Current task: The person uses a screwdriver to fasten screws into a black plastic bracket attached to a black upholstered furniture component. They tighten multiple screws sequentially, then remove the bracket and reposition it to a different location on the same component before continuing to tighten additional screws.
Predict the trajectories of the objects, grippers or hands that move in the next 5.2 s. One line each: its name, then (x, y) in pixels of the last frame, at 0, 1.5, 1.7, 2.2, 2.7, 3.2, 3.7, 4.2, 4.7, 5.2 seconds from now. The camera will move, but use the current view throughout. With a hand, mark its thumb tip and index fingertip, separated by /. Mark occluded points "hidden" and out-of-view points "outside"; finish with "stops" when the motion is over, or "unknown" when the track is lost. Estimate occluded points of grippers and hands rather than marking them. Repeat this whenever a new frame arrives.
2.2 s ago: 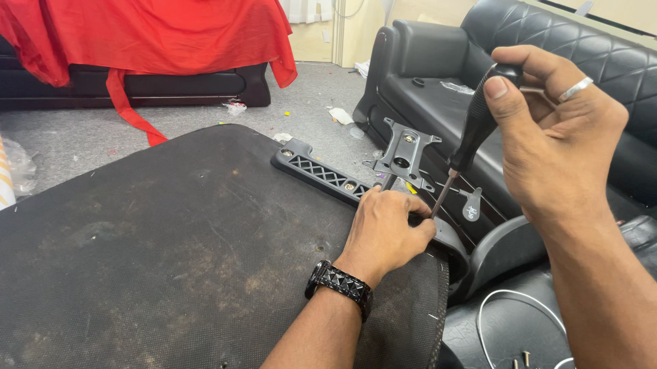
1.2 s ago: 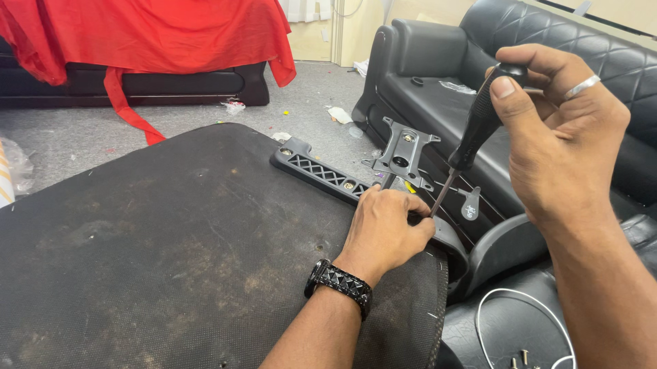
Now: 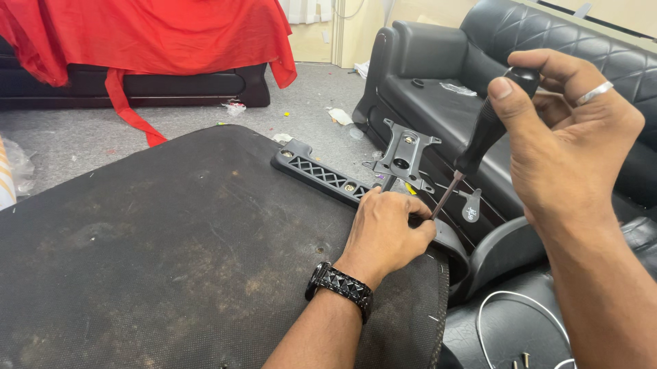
right hand: (498, 85)/(516, 60) (492, 90)/(513, 55) (502, 88)/(510, 57) (496, 88)/(505, 55) (500, 81)/(519, 54) (499, 84)/(520, 61) (514, 83)/(512, 61) stops

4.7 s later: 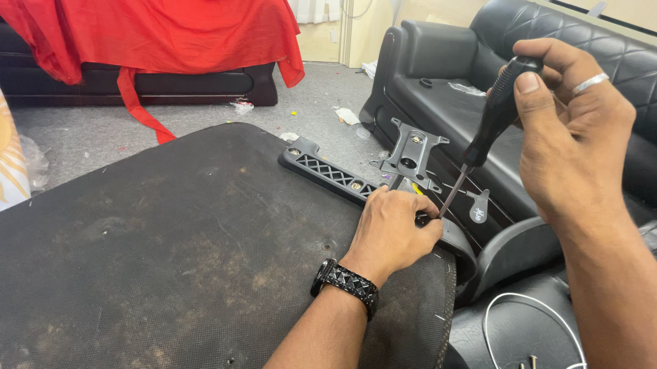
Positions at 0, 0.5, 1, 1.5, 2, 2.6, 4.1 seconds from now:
black-handled screwdriver: (483, 138) (490, 140) (496, 142) stops
right hand: (521, 80)/(520, 52) (524, 82)/(536, 51) (526, 80)/(550, 52) (535, 79)/(553, 54) (541, 79)/(551, 56) (543, 78)/(549, 57) (518, 79)/(544, 53)

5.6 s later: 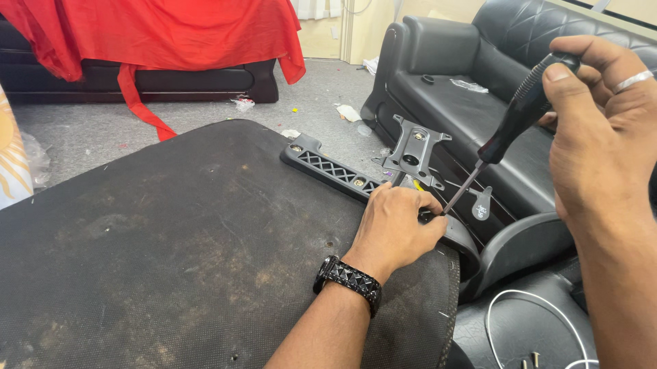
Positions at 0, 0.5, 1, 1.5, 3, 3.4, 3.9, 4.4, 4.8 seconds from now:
black-handled screwdriver: (502, 136) (500, 136) (497, 134) (499, 135) (540, 145) (551, 146) (546, 145) (541, 144) (541, 144)
left hand: (444, 220)/(438, 213) (445, 217)/(439, 211) (445, 220)/(438, 212) (446, 220)/(439, 212) (477, 230)/(466, 222) (480, 231)/(469, 224) (475, 228)/(463, 220) stops
right hand: (552, 70)/(556, 46) (544, 70)/(556, 44) (524, 74)/(544, 40) (514, 79)/(544, 52) (569, 82)/(596, 50) (586, 77)/(610, 51) (585, 76)/(601, 52) (587, 76)/(598, 49) (595, 74)/(600, 46)

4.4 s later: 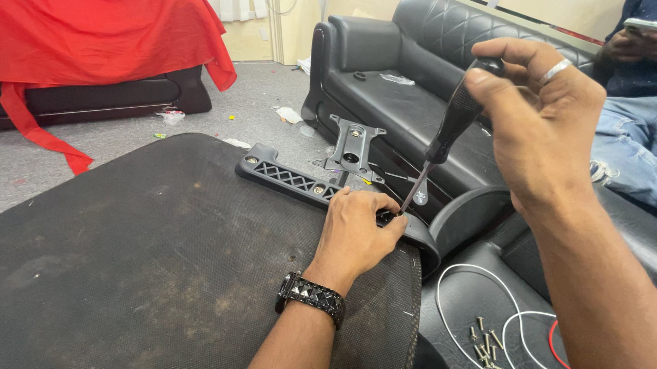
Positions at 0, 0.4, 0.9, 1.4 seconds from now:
black-handled screwdriver: (445, 138) (444, 138) (435, 136) (429, 129)
left hand: (404, 220)/(395, 213) (403, 219)/(393, 212) (398, 219)/(390, 212) (392, 213)/(385, 207)
right hand: (471, 77)/(477, 53) (477, 75)/(478, 50) (467, 73)/(471, 46) (444, 65)/(460, 42)

